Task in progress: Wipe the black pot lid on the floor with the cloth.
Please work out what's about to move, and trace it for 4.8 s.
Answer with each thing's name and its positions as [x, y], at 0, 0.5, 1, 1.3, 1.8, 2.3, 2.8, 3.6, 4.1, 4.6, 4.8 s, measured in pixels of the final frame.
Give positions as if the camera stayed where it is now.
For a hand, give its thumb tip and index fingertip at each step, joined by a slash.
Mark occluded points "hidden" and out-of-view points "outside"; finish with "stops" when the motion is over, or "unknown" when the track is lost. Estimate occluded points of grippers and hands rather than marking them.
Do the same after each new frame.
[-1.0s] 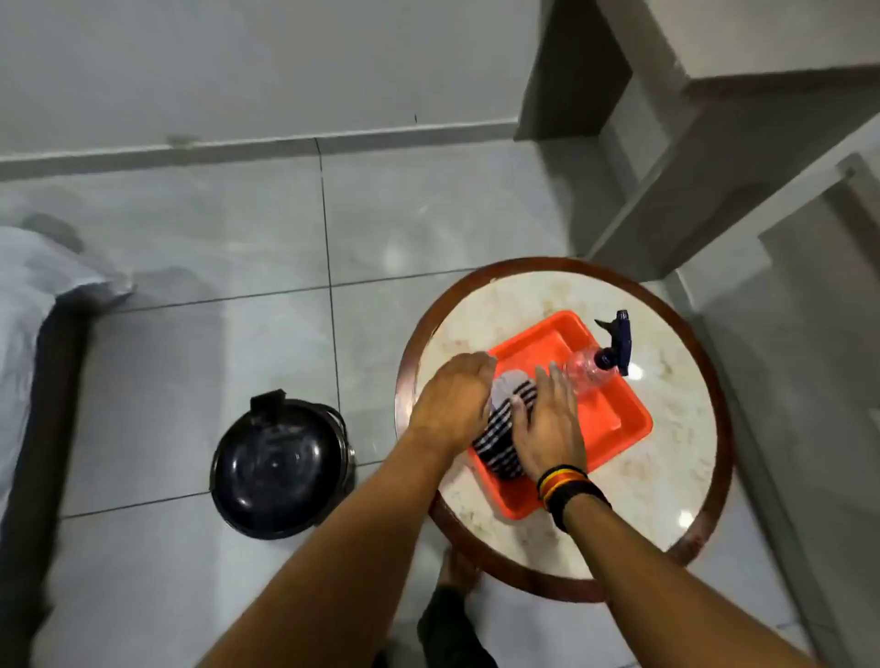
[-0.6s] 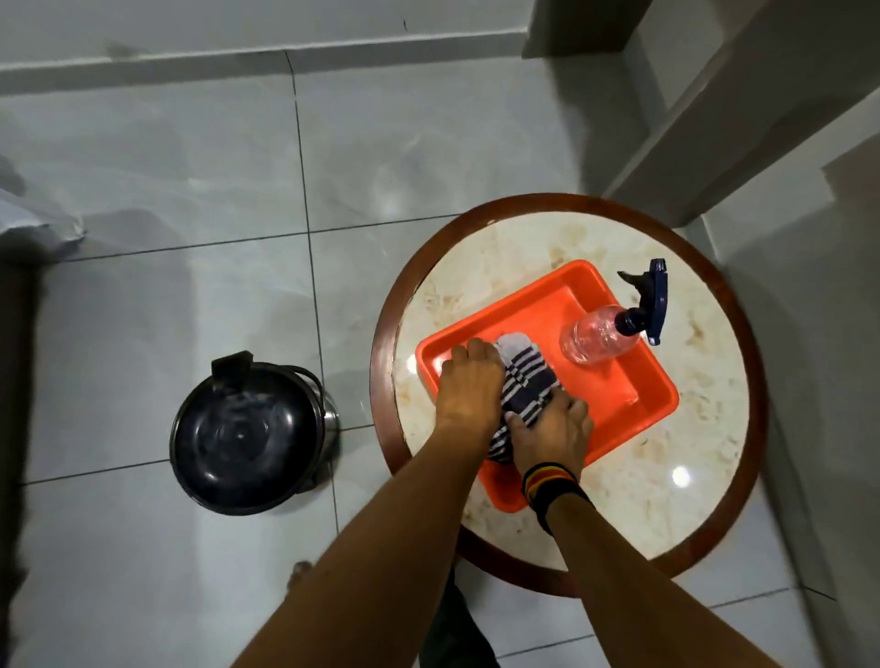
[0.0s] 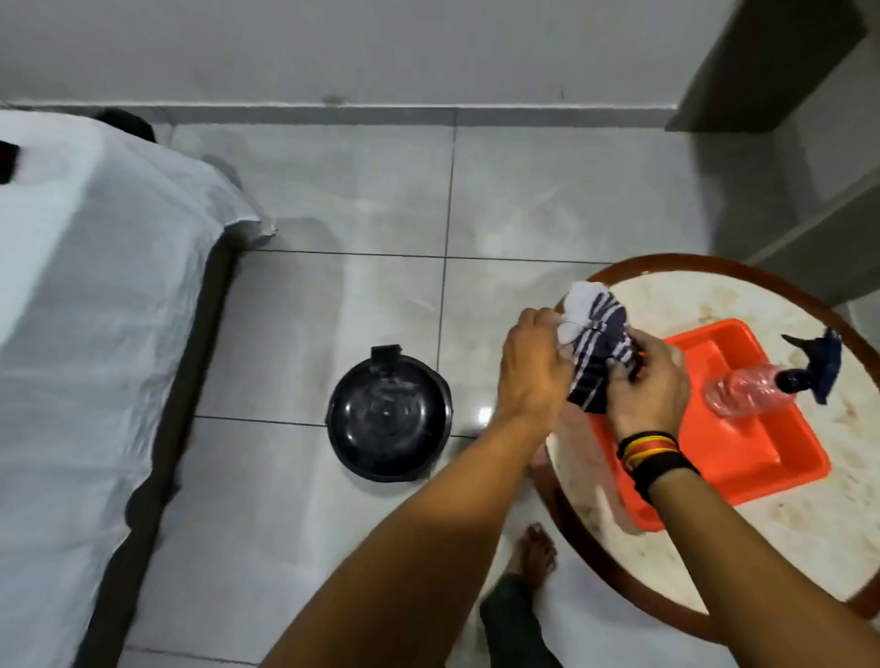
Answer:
dark and white striped cloth: [594, 344] [381, 414] [387, 403] [372, 383] [368, 368] [401, 398] [401, 405] [399, 398] [393, 449] [396, 447] [405, 403]
left hand: [559, 346]/[558, 318] [389, 434]/[376, 427] [401, 453]/[344, 409] [398, 447]/[342, 405] [403, 454]/[342, 405] [403, 449]/[342, 405] [402, 451]/[339, 406] [380, 459]/[332, 398] [361, 443]/[372, 384] [356, 468]/[367, 386] [354, 471]/[359, 399]
right hand: [619, 367]/[628, 334] [421, 399]/[402, 381] [373, 408]/[404, 376] [352, 404]/[352, 377] [352, 385]/[358, 368] [394, 408]/[399, 380] [398, 416]/[392, 390] [383, 404]/[390, 376] [397, 485]/[373, 464] [389, 466]/[395, 435] [390, 406]/[403, 382]

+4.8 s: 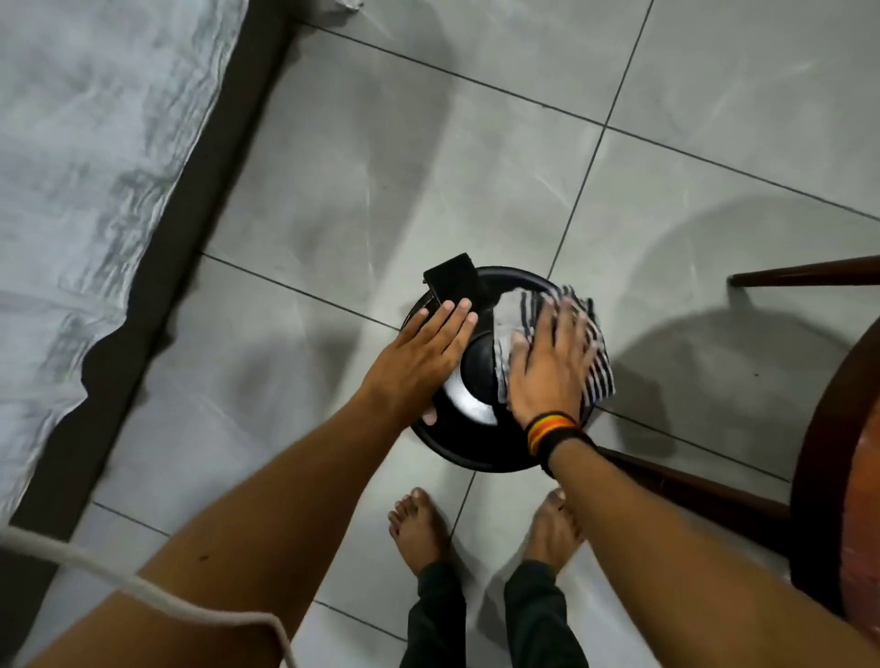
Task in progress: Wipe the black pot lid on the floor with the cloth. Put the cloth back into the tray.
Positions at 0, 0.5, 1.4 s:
dark and white striped cloth: [551, 344] [558, 343] [500, 438]
left hand: [430, 419]/[468, 311] [431, 416]/[466, 307] [477, 413]/[469, 416]
right hand: [519, 340]/[544, 305] [564, 332]/[576, 311] [517, 460]/[525, 449]

